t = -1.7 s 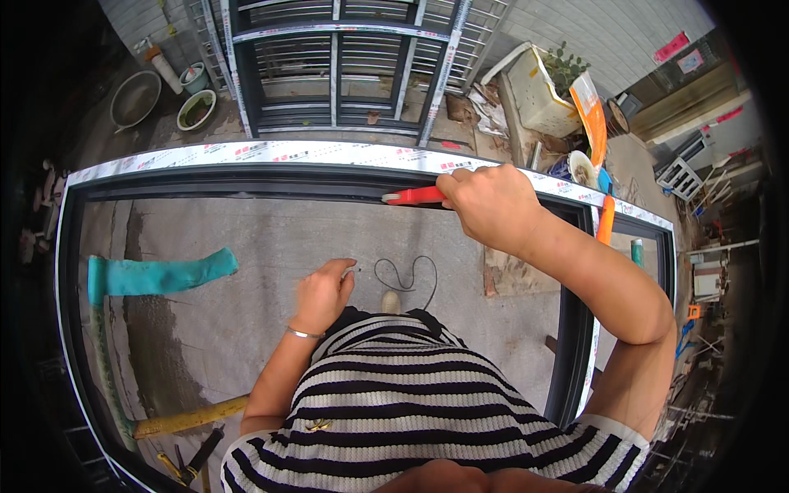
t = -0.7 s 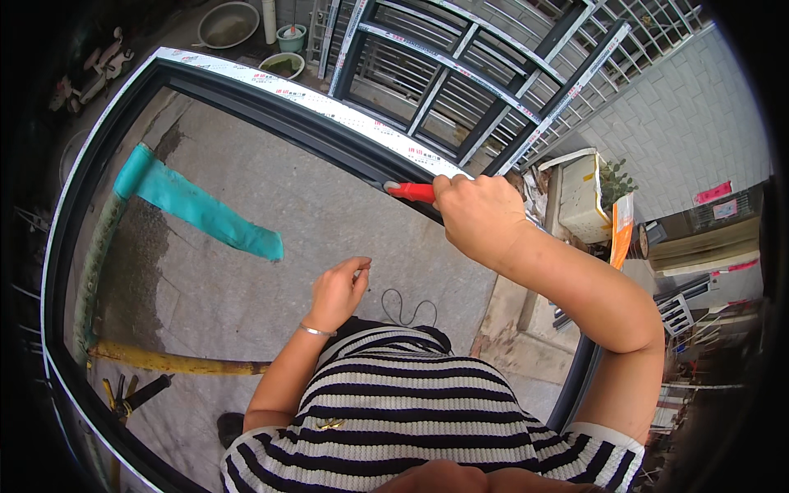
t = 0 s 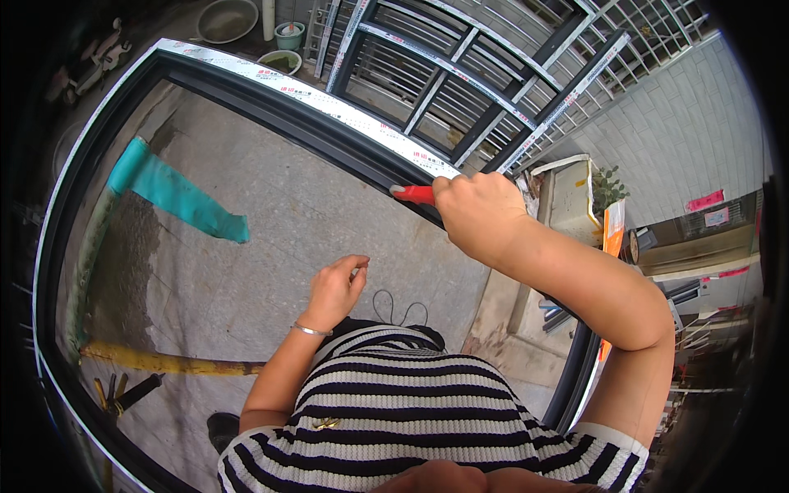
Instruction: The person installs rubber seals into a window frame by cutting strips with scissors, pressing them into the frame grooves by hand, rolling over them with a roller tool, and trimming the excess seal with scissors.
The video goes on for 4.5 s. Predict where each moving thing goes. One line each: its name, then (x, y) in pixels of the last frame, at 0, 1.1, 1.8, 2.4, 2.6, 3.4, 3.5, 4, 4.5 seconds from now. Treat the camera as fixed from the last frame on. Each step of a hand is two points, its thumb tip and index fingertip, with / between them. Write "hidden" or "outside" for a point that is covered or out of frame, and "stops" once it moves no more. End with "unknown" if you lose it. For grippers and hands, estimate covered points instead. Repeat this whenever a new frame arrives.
red roller tool: (422, 195) (330, 144) (182, 80) (691, 201) (642, 380) outside outside (322, 453) (306, 368)
left hand: (365, 272)/(366, 263) (331, 266)/(331, 258) (286, 274)/(285, 265) (404, 229)/(422, 216) (446, 259)/(469, 244) (531, 352)/(539, 363) (493, 359)/(498, 370) (435, 311)/(434, 318) (379, 310)/(381, 313)
right hand: (457, 213)/(453, 199) (361, 148)/(366, 145) (203, 81)/(202, 73) (673, 214)/(665, 216) (629, 388)/(622, 379) outside outside (330, 441)/(328, 441) (313, 359)/(312, 356)

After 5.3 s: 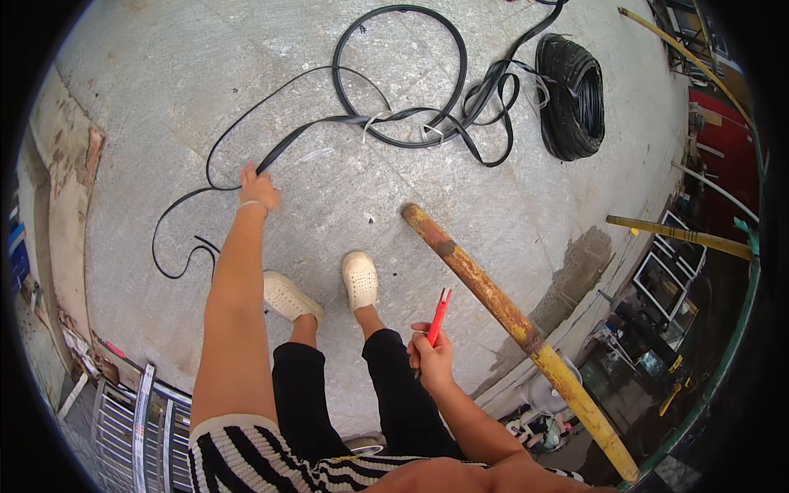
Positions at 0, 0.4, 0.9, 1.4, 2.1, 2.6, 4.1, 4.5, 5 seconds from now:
red roller tool: (436, 322) (411, 317) (448, 406) (671, 377) hidden hidden hidden hidden hidden
black rubber seal strip: (261, 169) (309, 245) (384, 440) (381, 468) hidden hidden hidden hidden hidden
left hand: (270, 192)/(267, 178) (304, 261)/(308, 251) (323, 367)/(332, 359) (176, 377)/(181, 378) unknown
right hand: (416, 335)/(415, 328) (395, 333)/(393, 326) (424, 415)/(416, 422) (661, 377)/(642, 375) unknown

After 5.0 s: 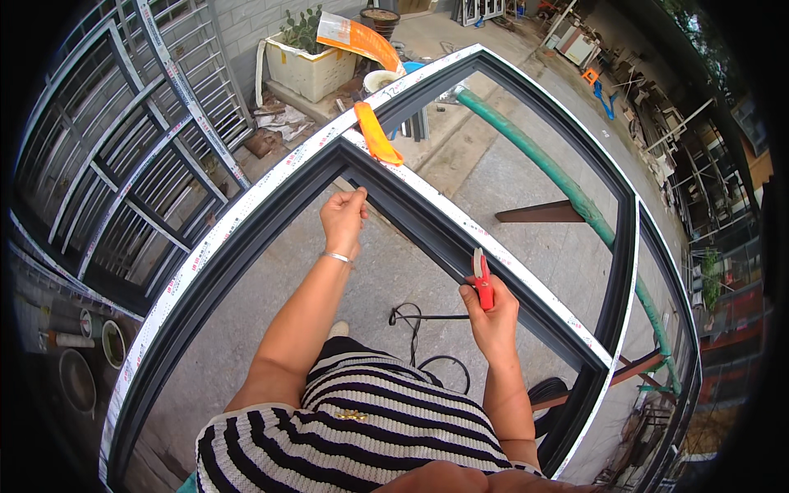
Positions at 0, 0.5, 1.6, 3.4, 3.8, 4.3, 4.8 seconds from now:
red roller tool: (483, 283) (461, 280) (498, 265) (482, 327) (500, 312) (513, 327) (588, 385)
black rubber seal strip: (422, 248) (406, 248) (418, 228) (449, 303) (469, 281) (487, 295) (534, 345)
left hand: (363, 188)/(361, 198) (349, 185)/(349, 198) (348, 174)/(353, 191) (444, 267)/(446, 278) (452, 265)/(451, 280) (454, 263)/(450, 277) (444, 255)/(442, 268)
right hand: (464, 288)/(472, 283) (444, 283)/(453, 279) (474, 263)/(478, 263) (465, 333)/(464, 325) (507, 326)/(511, 311) (497, 338)/(501, 328) (577, 388)/(582, 389)

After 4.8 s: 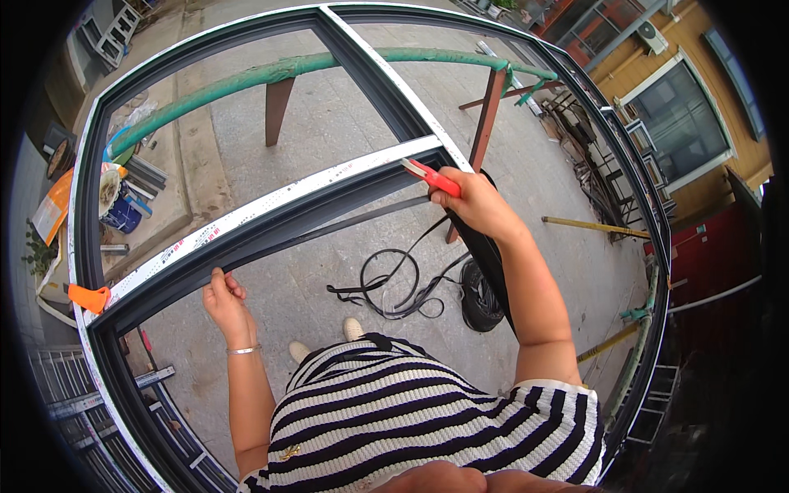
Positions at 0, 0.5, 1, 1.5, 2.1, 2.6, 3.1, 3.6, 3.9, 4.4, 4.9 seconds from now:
red roller tool: (439, 181) (400, 159) (391, 163) (392, 163) (395, 162) (412, 185) (403, 179) (382, 185) (357, 196) (334, 205) (271, 235)
black rubber seal strip: (345, 223) (344, 208) (353, 204) (351, 207) (350, 209) (356, 210) (357, 210) (351, 212) (354, 211) (332, 218) (296, 233)
left hand: (213, 271)/(224, 279) (377, 225)/(377, 229) (379, 184)/(390, 200) (378, 188)/(387, 203) (379, 190)/(387, 202) (390, 195)/(399, 207) (393, 192)/(403, 208) (393, 190)/(402, 201) (393, 189)/(400, 204) (354, 201)/(370, 218) (319, 217)/(338, 230)
right hand: (431, 197)/(438, 190) (410, 181)/(421, 174) (404, 185)/(413, 177) (405, 182)/(416, 179) (403, 181)/(415, 176) (433, 187)/(442, 172) (422, 179)/(430, 163) (407, 175)/(409, 166) (382, 189)/(388, 173) (359, 198)/(362, 183) (301, 226)/(305, 208)

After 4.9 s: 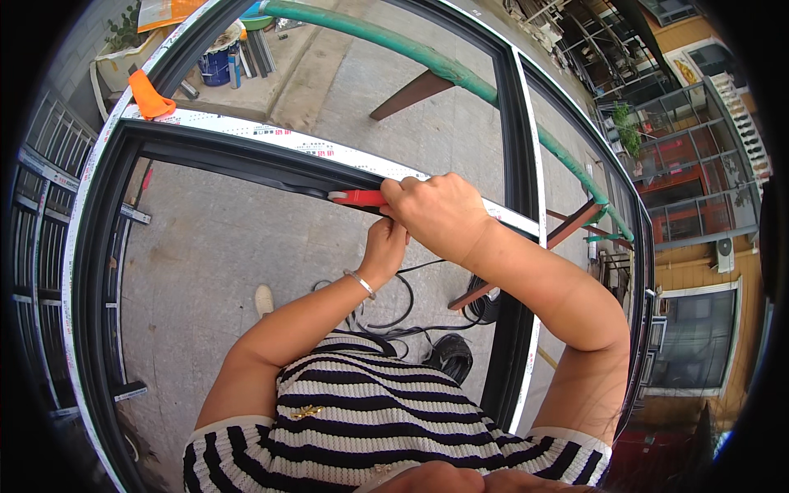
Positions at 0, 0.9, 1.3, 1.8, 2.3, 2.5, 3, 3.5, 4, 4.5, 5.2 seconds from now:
red roller tool: (367, 197) (257, 171) (252, 166) (195, 152) (165, 152) (144, 148) (268, 170) (490, 226) (540, 183) (538, 194) (548, 221)
black rubber seal strip: (367, 210) (311, 189) (305, 183) (280, 172) (278, 172) (288, 177) (482, 249) stops
left hand: (405, 215)/(408, 237) (346, 195)/(352, 216) (306, 182)/(321, 203) (283, 172)/(300, 191) (273, 170)/(290, 188) (274, 170)/(290, 185) (331, 223)/(327, 232) (357, 247)/(351, 254) (379, 268)/(375, 271) unknown
right hand: (399, 213)/(414, 201) (283, 184)/(303, 168) (302, 180)/(300, 160) (235, 156)/(243, 142) (190, 153)/(205, 136) (167, 154)/(180, 137) (299, 183)/(318, 165) (508, 236)/(522, 232) (532, 201)/(539, 203) (529, 207)/(535, 213) (501, 462)/(514, 466)

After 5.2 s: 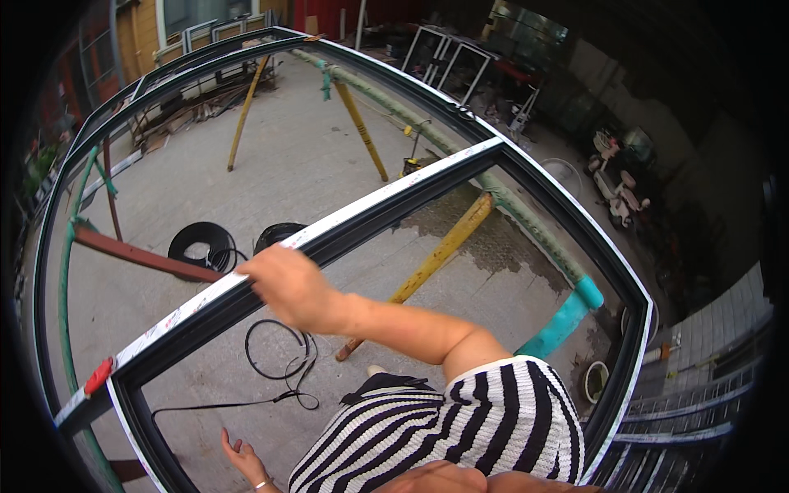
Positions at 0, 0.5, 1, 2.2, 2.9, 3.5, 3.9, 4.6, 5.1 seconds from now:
black rubber seal strip: (154, 412) (154, 412) (154, 412) (154, 412) (154, 412) (140, 373) (132, 364) (132, 372) (138, 353)
black scissors: (464, 111) (464, 111) (471, 110) (201, 316) (237, 382) (266, 383) (217, 406) (173, 397) (169, 404)
left hand: (236, 439)/(238, 437) (257, 423)/(244, 413) (291, 456)/(274, 454) (240, 359)/(236, 346) (217, 421)/(213, 420) (136, 363)/(140, 350) (129, 347)/(129, 341) (125, 359)/(125, 352) (133, 362)/(135, 354)
right hand: (261, 293)/(253, 279) (474, 108)/(476, 107) (473, 117)/(489, 117) (271, 285)/(256, 269) (259, 393)/(242, 386) (318, 372)/(305, 363) (247, 405)/(228, 394) (208, 386)/(202, 377) (221, 387)/(209, 371)

